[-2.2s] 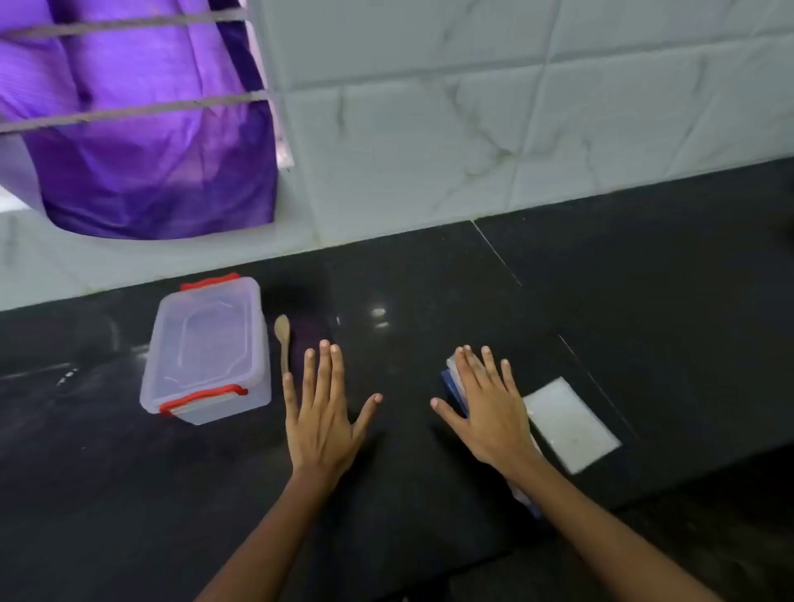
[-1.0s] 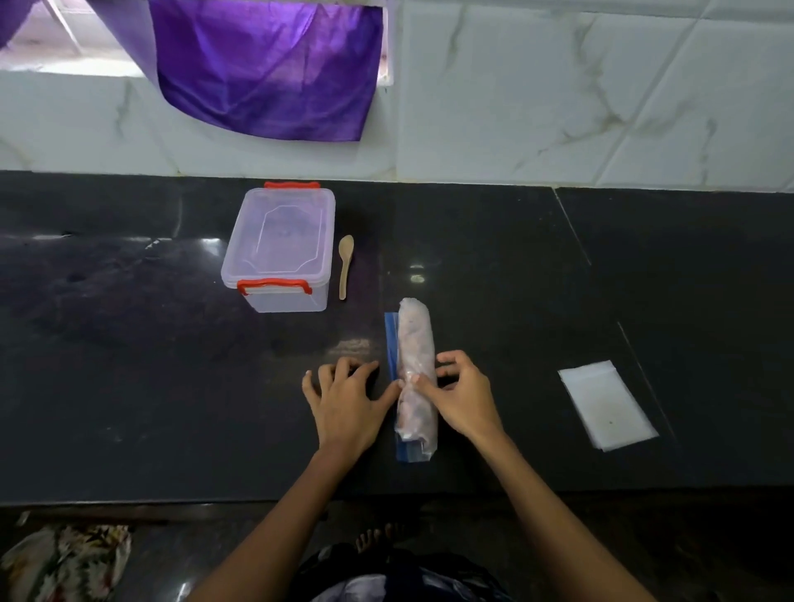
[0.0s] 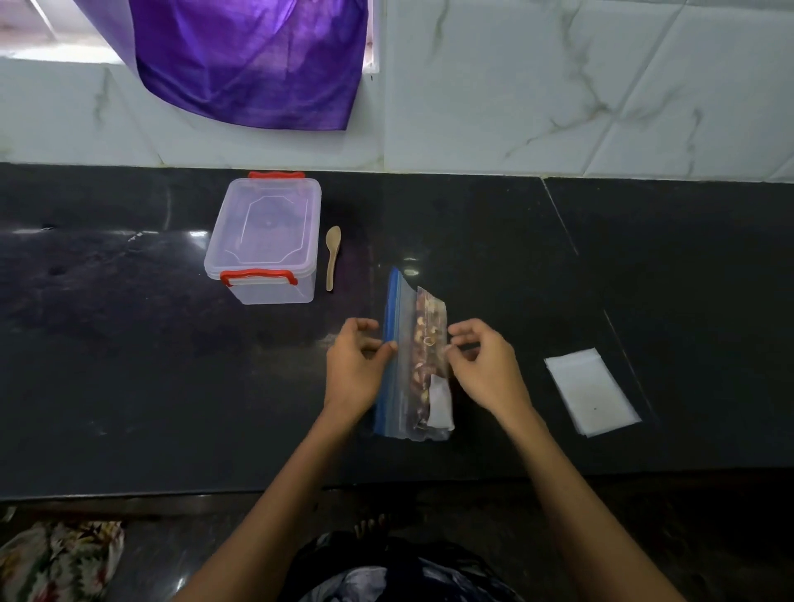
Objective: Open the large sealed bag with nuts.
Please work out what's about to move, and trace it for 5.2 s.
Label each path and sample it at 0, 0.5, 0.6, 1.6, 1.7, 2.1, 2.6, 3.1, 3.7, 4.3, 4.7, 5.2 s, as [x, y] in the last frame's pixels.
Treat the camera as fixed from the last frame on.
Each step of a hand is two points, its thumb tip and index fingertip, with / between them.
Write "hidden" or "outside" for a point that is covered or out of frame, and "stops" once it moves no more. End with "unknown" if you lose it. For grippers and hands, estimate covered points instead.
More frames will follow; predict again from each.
large blue-zip bag of nuts: [416, 360] [407, 355] [405, 353] [425, 325] [403, 318] [404, 316] [400, 315] [403, 304] [405, 283] [404, 284] [407, 285] [413, 287]
left hand: [395, 337]/[380, 321] [412, 290]/[412, 302] [411, 275]/[420, 291] [413, 207]/[405, 221] [399, 211]/[402, 223] [392, 213]/[387, 224] [402, 237]/[400, 261] [399, 225]/[388, 247] [363, 255]/[360, 279] [389, 279]/[365, 249] [381, 273]/[374, 233] [367, 271]/[369, 238]
right hand: [445, 344]/[447, 328] [384, 302]/[387, 299] [386, 307]/[390, 288] [410, 221]/[416, 248] [402, 222]/[401, 243] [419, 219]/[423, 219] [401, 239]/[401, 243] [396, 265]/[407, 249] [453, 254]/[464, 242] [435, 288]/[427, 259] [439, 277]/[430, 265] [462, 267]/[456, 255]

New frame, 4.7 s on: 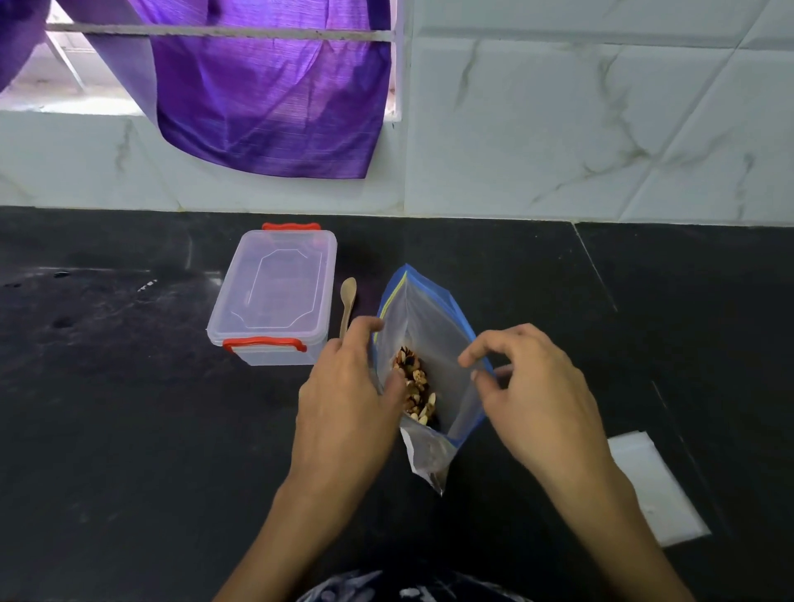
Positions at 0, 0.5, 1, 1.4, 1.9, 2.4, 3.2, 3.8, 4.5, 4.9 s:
large blue-zip bag of nuts: [429, 377] [436, 376] [423, 380] [433, 367] [434, 366] [430, 362] [424, 360] [419, 366] [409, 384] [424, 384]
left hand: [400, 362]/[392, 314] [383, 355]/[386, 315] [409, 266]/[398, 244] [406, 275]/[409, 296] [367, 289]/[374, 305] [379, 318]/[377, 328] [402, 359]/[417, 355] [423, 389]/[432, 390] [402, 380]/[342, 363] [387, 341]/[382, 347]
right hand: [467, 366]/[457, 355] [494, 352]/[488, 339] [418, 280]/[423, 259] [424, 288]/[421, 297] [456, 300]/[442, 305] [462, 322]/[459, 322] [466, 355]/[453, 357] [453, 386]/[443, 380] [474, 354]/[503, 345] [466, 326]/[465, 333]

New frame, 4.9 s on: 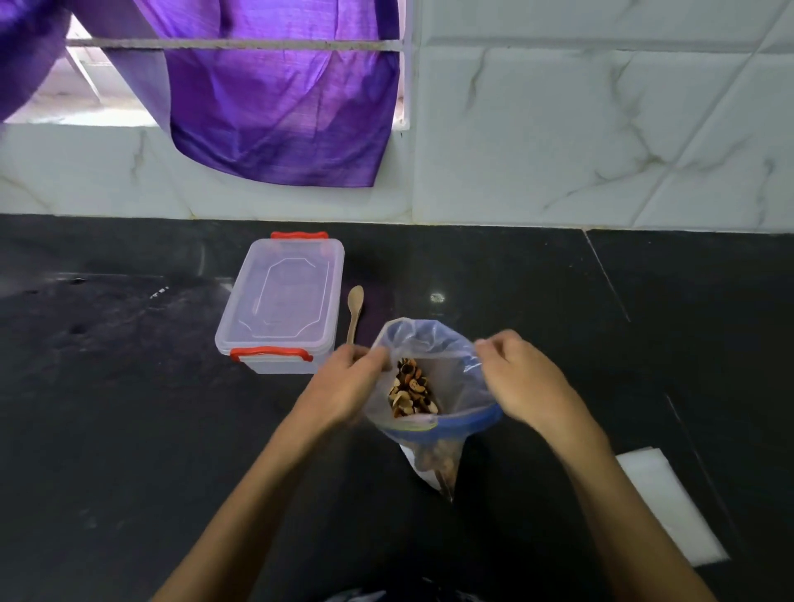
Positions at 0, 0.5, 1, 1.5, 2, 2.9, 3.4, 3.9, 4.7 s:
large blue-zip bag of nuts: [429, 397] [444, 388] [443, 399] [434, 387] [422, 386] [428, 400] [426, 413] [433, 412] [433, 419]
left hand: [392, 353]/[387, 359] [416, 311]/[409, 322] [408, 333]/[418, 357] [371, 356]/[388, 350] [386, 392]/[394, 396] [407, 445]/[420, 430] [398, 370]/[360, 364] [390, 365]/[419, 380] [420, 332]/[435, 366]
right hand: [473, 339]/[471, 345] [463, 318]/[448, 337] [453, 327]/[446, 344] [484, 348]/[472, 350] [469, 393]/[460, 408] [465, 417]/[446, 404] [479, 358]/[470, 377] [452, 338]/[444, 370] [444, 325]/[435, 366]

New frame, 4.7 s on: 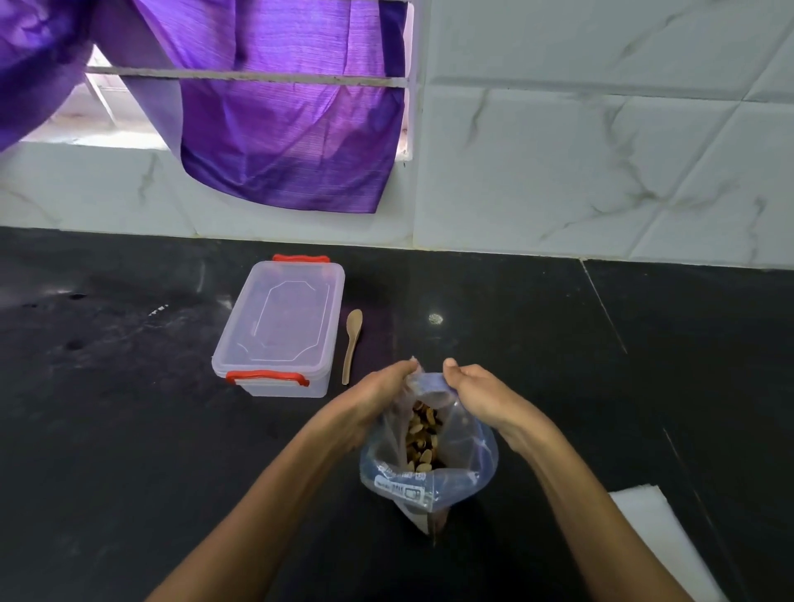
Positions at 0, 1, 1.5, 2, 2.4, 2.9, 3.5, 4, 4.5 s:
large blue-zip bag of nuts: [428, 449] [411, 433] [415, 434] [408, 448] [417, 457] [410, 463] [416, 476] [417, 469] [423, 474]
left hand: [417, 360]/[432, 395] [377, 411]/[374, 447] [386, 449]/[396, 448] [410, 471]/[416, 481] [396, 531]/[411, 494] [409, 480]/[375, 493] [400, 412]/[387, 394] [393, 399]/[393, 380] [395, 405]/[416, 425]
right hand: [442, 353]/[431, 395] [450, 402]/[449, 455] [458, 425]/[440, 447] [435, 463]/[417, 478] [432, 509]/[408, 489] [426, 461]/[430, 502] [442, 414]/[436, 439] [423, 391]/[420, 397] [439, 408]/[424, 428]

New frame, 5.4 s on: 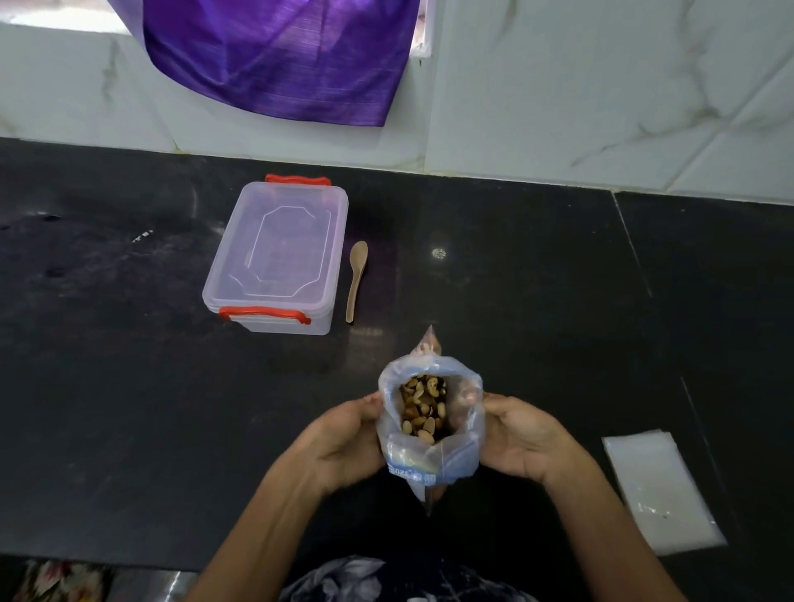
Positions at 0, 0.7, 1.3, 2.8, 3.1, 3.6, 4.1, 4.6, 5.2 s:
large blue-zip bag of nuts: [429, 418] [419, 410] [420, 417] [416, 423] [420, 426] [417, 443] [420, 444] [424, 432] [415, 425]
left hand: [392, 403]/[417, 398] [384, 378]/[378, 411] [402, 436]/[389, 457] [413, 435]/[370, 409] [400, 362]/[395, 356] [385, 383]/[368, 410] [392, 409]/[421, 433] [413, 465]/[400, 495] [411, 481]/[418, 496]
right hand: [457, 410]/[429, 403] [464, 386]/[461, 438] [462, 416]/[456, 464] [449, 442]/[456, 411] [444, 351]/[441, 362] [447, 392]/[463, 402] [454, 419]/[426, 430] [446, 457]/[461, 490] [446, 446]/[461, 496]

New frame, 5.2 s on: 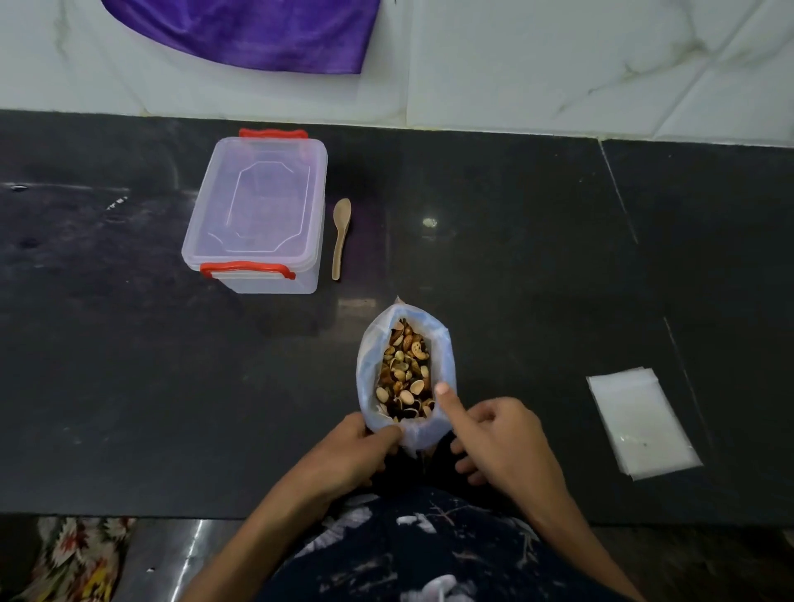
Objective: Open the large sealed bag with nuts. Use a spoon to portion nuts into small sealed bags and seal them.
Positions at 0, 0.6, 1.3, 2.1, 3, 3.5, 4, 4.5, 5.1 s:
large blue-zip bag of nuts: [406, 376] [405, 369] [411, 371] [524, 382] stops
small wooden spoon: [340, 237] [340, 237] [340, 237] [340, 237] [343, 234] [517, 286] [561, 379] [556, 385] [556, 385]
left hand: [402, 423]/[410, 436] [402, 429]/[378, 396] [381, 370]/[391, 377] [443, 342]/[438, 333] [289, 254]/[271, 227] [343, 293]/[330, 255] [400, 353]/[393, 310] [424, 360]/[416, 318] [443, 354]/[436, 311]
right hand: [435, 386]/[451, 434] [450, 383]/[445, 398] [452, 361]/[444, 357] [586, 338]/[574, 324] [337, 258]/[348, 265] [570, 290]/[563, 287] [600, 390]/[594, 392] [688, 404]/[680, 400] [679, 418]/[688, 425]

